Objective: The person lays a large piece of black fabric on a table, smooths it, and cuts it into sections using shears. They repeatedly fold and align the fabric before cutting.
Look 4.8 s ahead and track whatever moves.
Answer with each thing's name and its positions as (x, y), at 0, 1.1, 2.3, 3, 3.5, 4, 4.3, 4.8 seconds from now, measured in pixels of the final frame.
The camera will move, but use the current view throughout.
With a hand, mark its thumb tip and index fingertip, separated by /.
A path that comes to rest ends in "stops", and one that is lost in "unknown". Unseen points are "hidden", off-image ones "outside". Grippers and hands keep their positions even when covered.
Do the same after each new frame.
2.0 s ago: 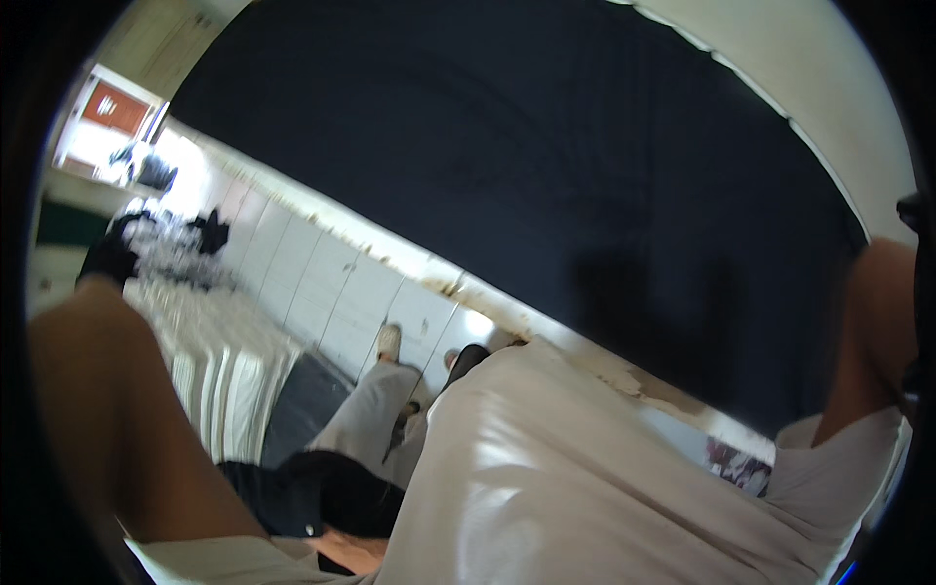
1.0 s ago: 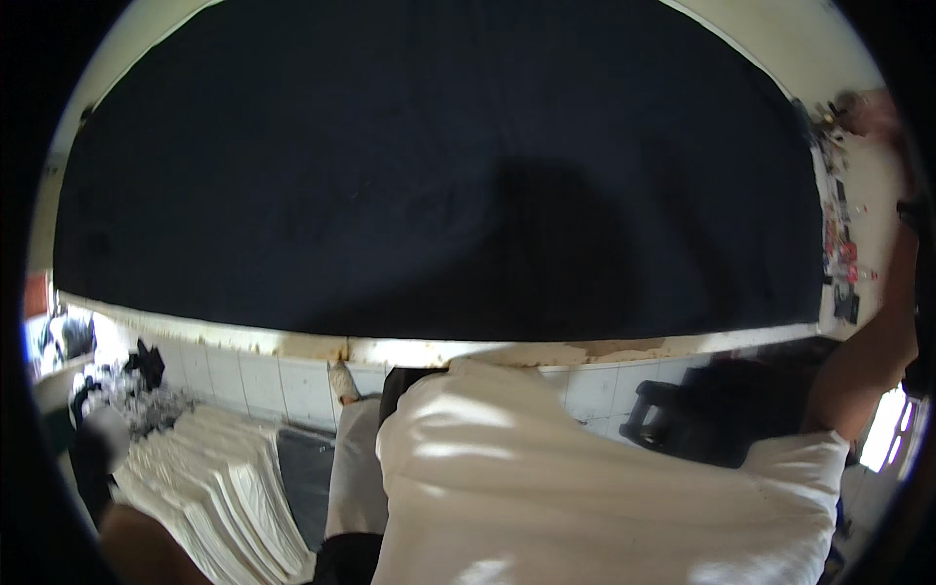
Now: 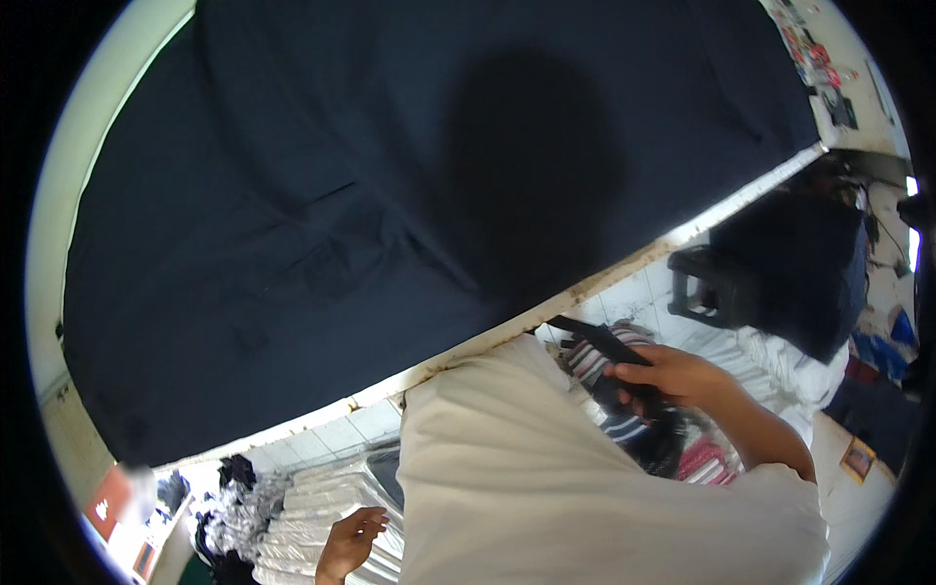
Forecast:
left hand: (378, 523)/(385, 514) (392, 536)/(381, 507) (342, 504)/(357, 508) (382, 426)/(377, 411) (398, 418)/(402, 395) (421, 471)/(403, 437) (408, 484)/(397, 463) (406, 501)/(409, 488)
right hand: (619, 370)/(615, 377) (588, 353)/(570, 324) (555, 368)/(545, 370) (549, 383)/(538, 379) (513, 399)/(508, 388) (522, 412)/(512, 398) (510, 424)/(503, 411) (516, 427)/(511, 411)

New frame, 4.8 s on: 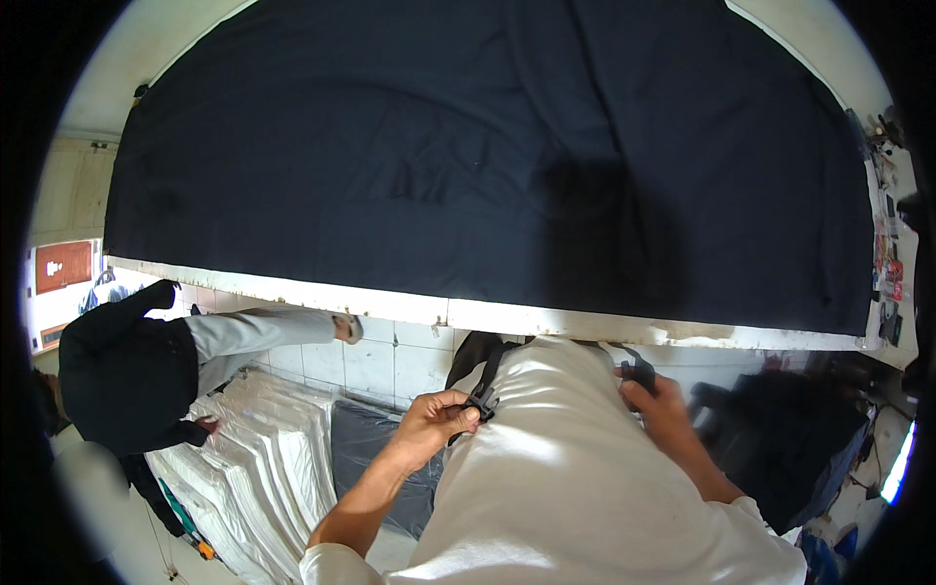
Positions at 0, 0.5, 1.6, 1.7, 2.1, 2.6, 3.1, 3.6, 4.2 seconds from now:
left hand: (479, 415)/(483, 406) (295, 403)/(308, 407) (548, 384)/(550, 393) (544, 381)/(545, 391) (548, 392)/(545, 401) (551, 397)/(553, 406) (556, 407)/(555, 420) (539, 377)/(544, 396) (439, 354)/(478, 384)
right hand: (625, 385)/(617, 377) (655, 406)/(645, 400) (583, 409)/(583, 396) (583, 410)/(583, 397) (587, 417)/(586, 401) (576, 425)/(577, 410) (566, 426)/(571, 412) (621, 391)/(606, 398) (642, 395)/(648, 400)

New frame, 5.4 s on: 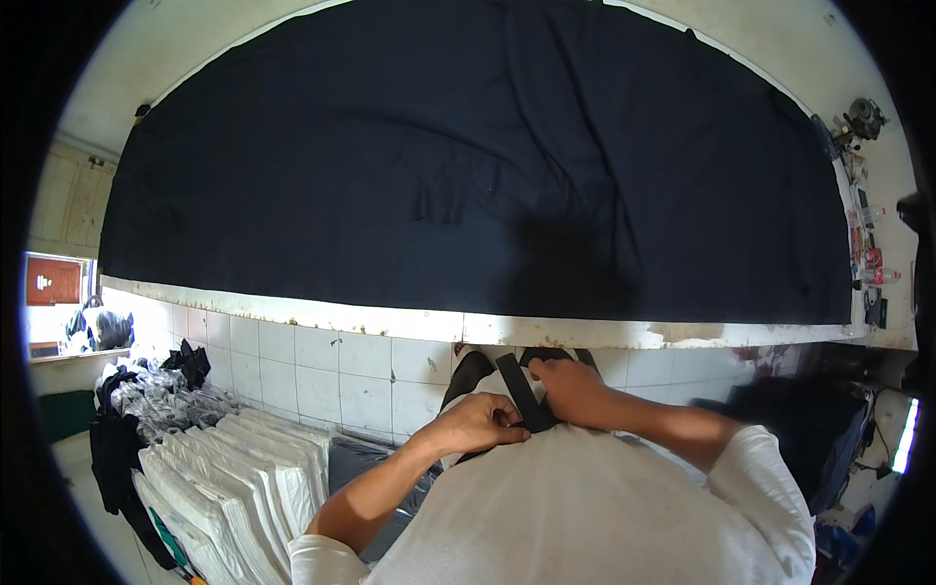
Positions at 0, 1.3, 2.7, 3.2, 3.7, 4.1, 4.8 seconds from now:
left hand: (531, 439)/(515, 429) (482, 430)/(510, 412) (834, 529)/(877, 480) unknown
right hand: (549, 397)/(540, 379) (605, 454)/(572, 443) (825, 527)/(824, 534) (822, 482)/(819, 478) (910, 384)/(911, 364) (749, 425)/(750, 416) (797, 271)/(798, 260)

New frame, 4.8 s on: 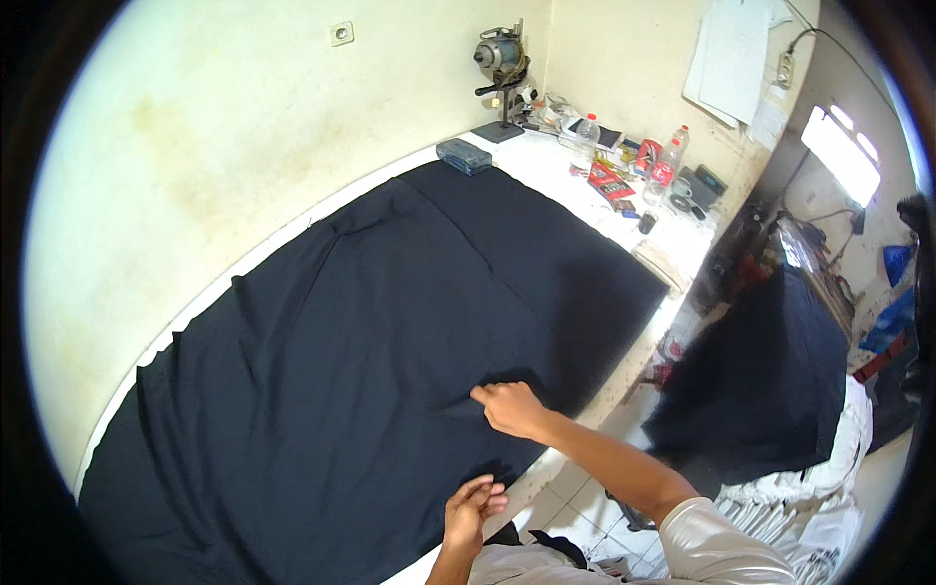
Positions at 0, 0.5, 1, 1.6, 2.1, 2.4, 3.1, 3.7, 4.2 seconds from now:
dark blue-grey weight block: (464, 155) (464, 155) (464, 155) (494, 158) (513, 163) stops
left hand: (485, 485)/(488, 476) (475, 394)/(459, 394) (477, 412)/(468, 429) (479, 410)/(469, 427) (470, 416)/(458, 436) (464, 410)/(448, 432) (483, 377)/(462, 373) (579, 322)/(572, 317) (737, 447)/(732, 445)
right hand: (488, 402)/(479, 389) (517, 273)/(507, 268) (478, 180)/(487, 165) (495, 172)/(502, 158) (477, 188)/(472, 178) (518, 199)/(516, 191) (639, 296)/(643, 281) (692, 546)/(692, 547) (866, 495)/(871, 493)

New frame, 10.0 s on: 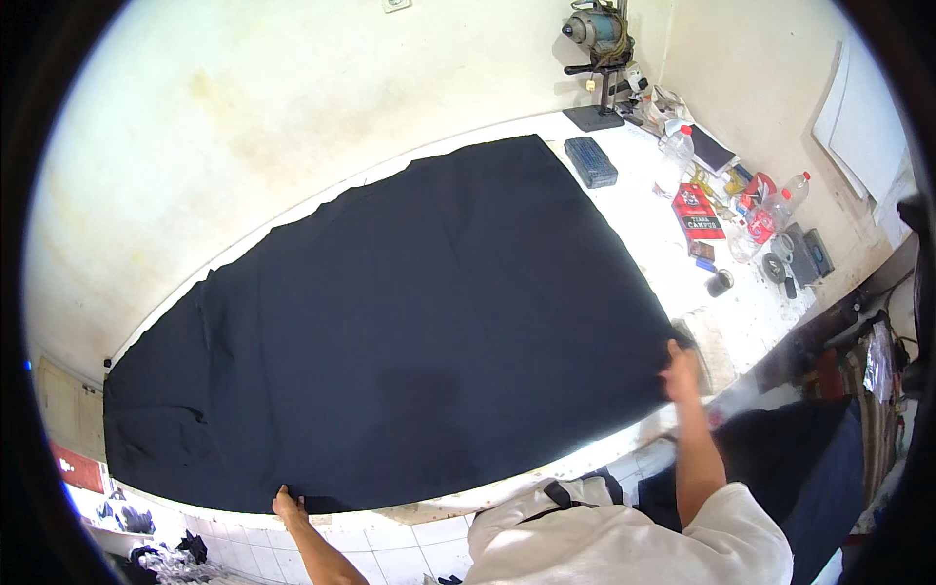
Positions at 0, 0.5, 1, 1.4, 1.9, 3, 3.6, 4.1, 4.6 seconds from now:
large black fabric sheet: (417, 322) (427, 326) (436, 326) (438, 334) (441, 339) (463, 331) (454, 335) (403, 356) (394, 370)
left hand: (282, 483)/(283, 483) (287, 484)/(292, 486) (278, 489)/(281, 490) (259, 487)/(271, 493) (290, 497)/(297, 504) (296, 495)/(299, 494) (295, 497)/(299, 500) (285, 487)/(291, 486) (287, 493)/(295, 503)
right hand: (672, 339)/(669, 341) (677, 351)/(673, 351) (673, 367)/(667, 370) (690, 348)/(684, 351) (686, 362)/(680, 364) (685, 370)/(691, 370) (688, 365)/(690, 375) (634, 362)/(638, 339) (571, 403)/(569, 370)

